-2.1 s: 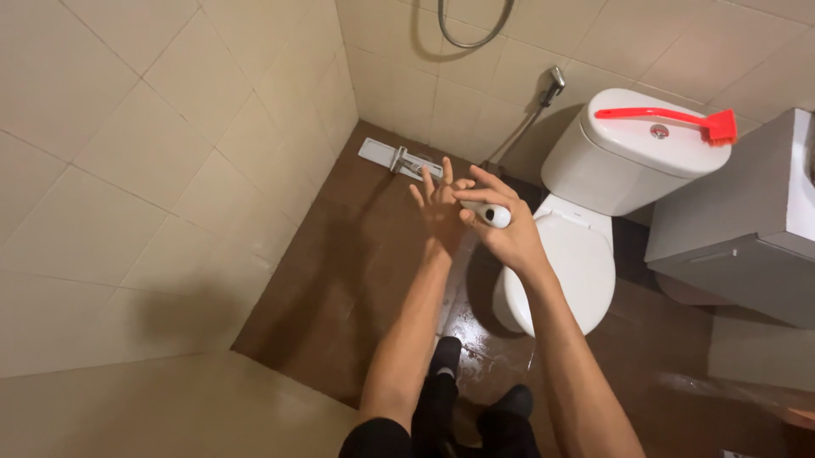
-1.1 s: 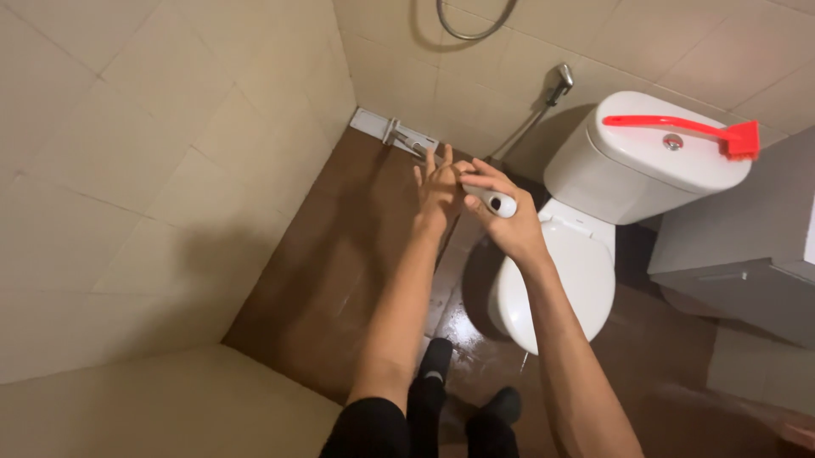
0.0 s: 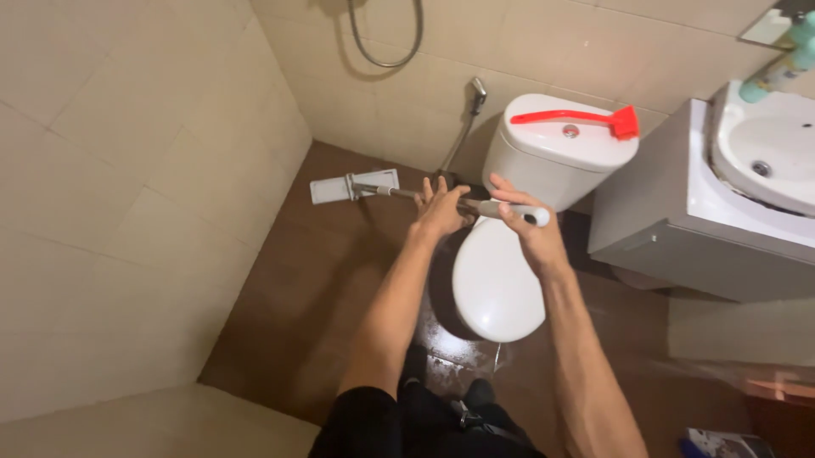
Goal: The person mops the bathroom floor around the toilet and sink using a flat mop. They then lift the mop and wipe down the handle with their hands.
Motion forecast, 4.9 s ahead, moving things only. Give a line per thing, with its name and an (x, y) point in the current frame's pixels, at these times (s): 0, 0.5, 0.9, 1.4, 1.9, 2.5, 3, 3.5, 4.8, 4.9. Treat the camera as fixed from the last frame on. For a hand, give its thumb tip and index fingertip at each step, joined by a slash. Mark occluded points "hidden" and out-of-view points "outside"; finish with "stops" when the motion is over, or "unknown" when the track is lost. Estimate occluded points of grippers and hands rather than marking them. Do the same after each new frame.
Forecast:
flat mop with long handle: (407, 195) (450, 249) (494, 261) (495, 262) (413, 227) (374, 199) (388, 205) (452, 247) (437, 261) (425, 258)
left hand: (470, 219)/(464, 191) (524, 270)/(547, 236) (562, 266)/(591, 252) (558, 274)/(585, 247) (466, 234)/(478, 206) (433, 207)/(437, 189) (445, 228)/(456, 185) (506, 269)/(532, 249) (487, 284)/(510, 248) (474, 281)/(495, 244)
right hand: (499, 207)/(495, 193) (592, 273)/(574, 250) (671, 252)/(692, 209) (650, 268)/(706, 234) (515, 236)/(541, 187) (462, 206)/(481, 161) (504, 210)/(526, 182) (622, 264)/(658, 234) (577, 268)/(622, 233) (556, 260)/(600, 226)

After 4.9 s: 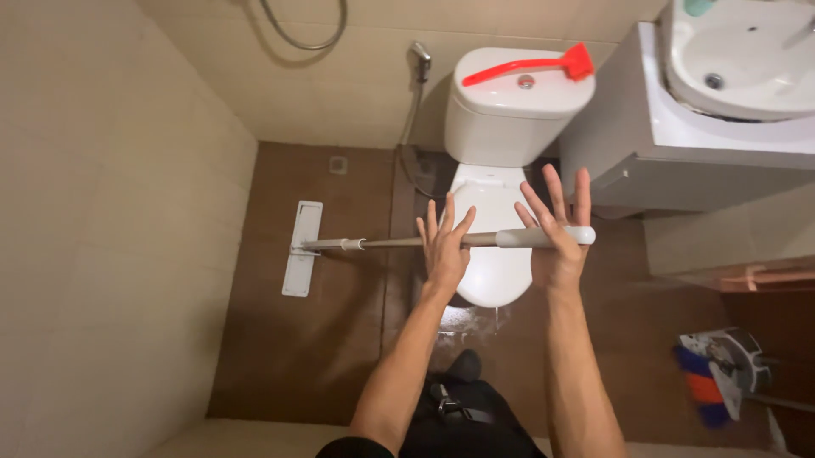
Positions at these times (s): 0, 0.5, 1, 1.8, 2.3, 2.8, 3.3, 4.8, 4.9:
flat mop with long handle: (405, 242) (342, 233) (308, 230) (347, 241) (427, 256) (507, 267) (559, 276) (331, 243) (321, 240)
left hand: (462, 251)/(476, 208) (406, 239)/(409, 199) (376, 230)/(372, 197) (411, 243)/(419, 224) (477, 258)/(496, 224) (551, 273)/(587, 221) (602, 283)/(640, 235) (394, 236)/(390, 202) (382, 233)/(379, 200)
right hand: (544, 218)/(584, 169) (451, 209)/(485, 158) (409, 213)/(436, 164) (475, 230)/(506, 184) (584, 244)/(627, 200) (716, 258)/(773, 218) (804, 272)/outside (438, 209)/(451, 173) (422, 206)/(433, 174)

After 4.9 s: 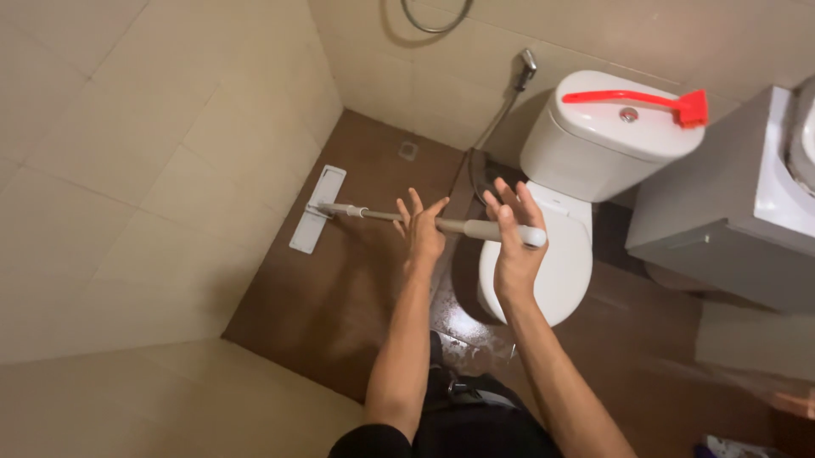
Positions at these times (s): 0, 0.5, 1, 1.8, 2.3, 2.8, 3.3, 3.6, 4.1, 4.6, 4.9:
flat mop with long handle: (387, 216) (344, 210) (355, 234) (377, 243) (361, 218) (353, 215) (358, 229) (370, 258) (404, 310) (394, 310) (376, 297)
left hand: (438, 229)/(446, 197) (402, 228)/(403, 200) (405, 229)/(395, 218) (429, 229)/(426, 209) (411, 219)/(400, 200) (402, 214)/(396, 202) (407, 227)/(401, 219) (428, 245)/(421, 237) (463, 273)/(454, 264) (447, 269)/(429, 254) (424, 256)/(412, 241)
right hand: (505, 210)/(522, 183) (428, 245)/(429, 200) (426, 298)/(407, 263) (461, 260)/(438, 237) (425, 253)/(405, 231) (422, 251)/(402, 229) (424, 278)/(405, 255) (455, 291)/(436, 275) (519, 313)/(497, 300) (492, 322)/(468, 308) (463, 304)/(441, 286)

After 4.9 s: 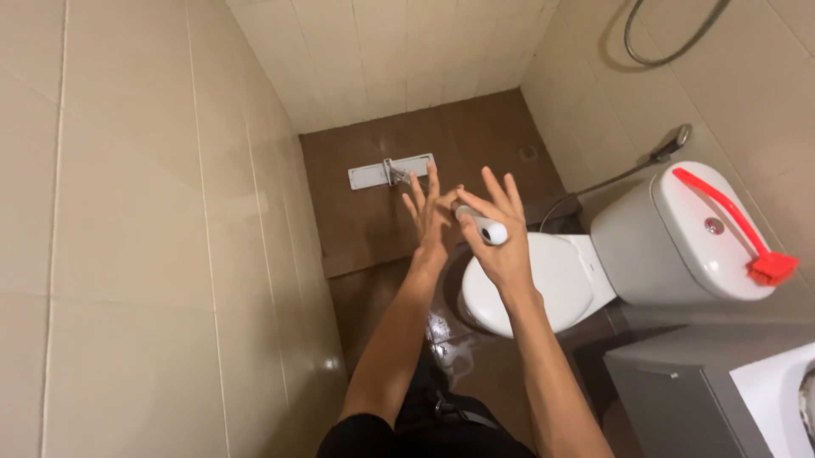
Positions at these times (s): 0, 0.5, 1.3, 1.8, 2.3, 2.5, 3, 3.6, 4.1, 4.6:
flat mop with long handle: (410, 181) (405, 148) (394, 124) (396, 137) (402, 180) (408, 198) (403, 213) (383, 172) (358, 117) (332, 95)
left hand: (462, 202)/(464, 187) (460, 177)/(455, 149) (433, 153)/(433, 142) (440, 174)/(429, 170) (440, 201)/(437, 198) (449, 209)/(447, 201) (454, 219)/(454, 211) (423, 190)/(428, 181) (405, 138)/(405, 130) (375, 115)/(381, 98)
right hand: (461, 220)/(459, 194) (453, 179)/(455, 152) (419, 164)/(416, 143) (408, 198)/(409, 175) (422, 235)/(421, 212) (439, 245)/(437, 221) (456, 249)/(454, 227) (424, 203)/(423, 184) (392, 136)/(392, 114) (356, 79)/(357, 50)

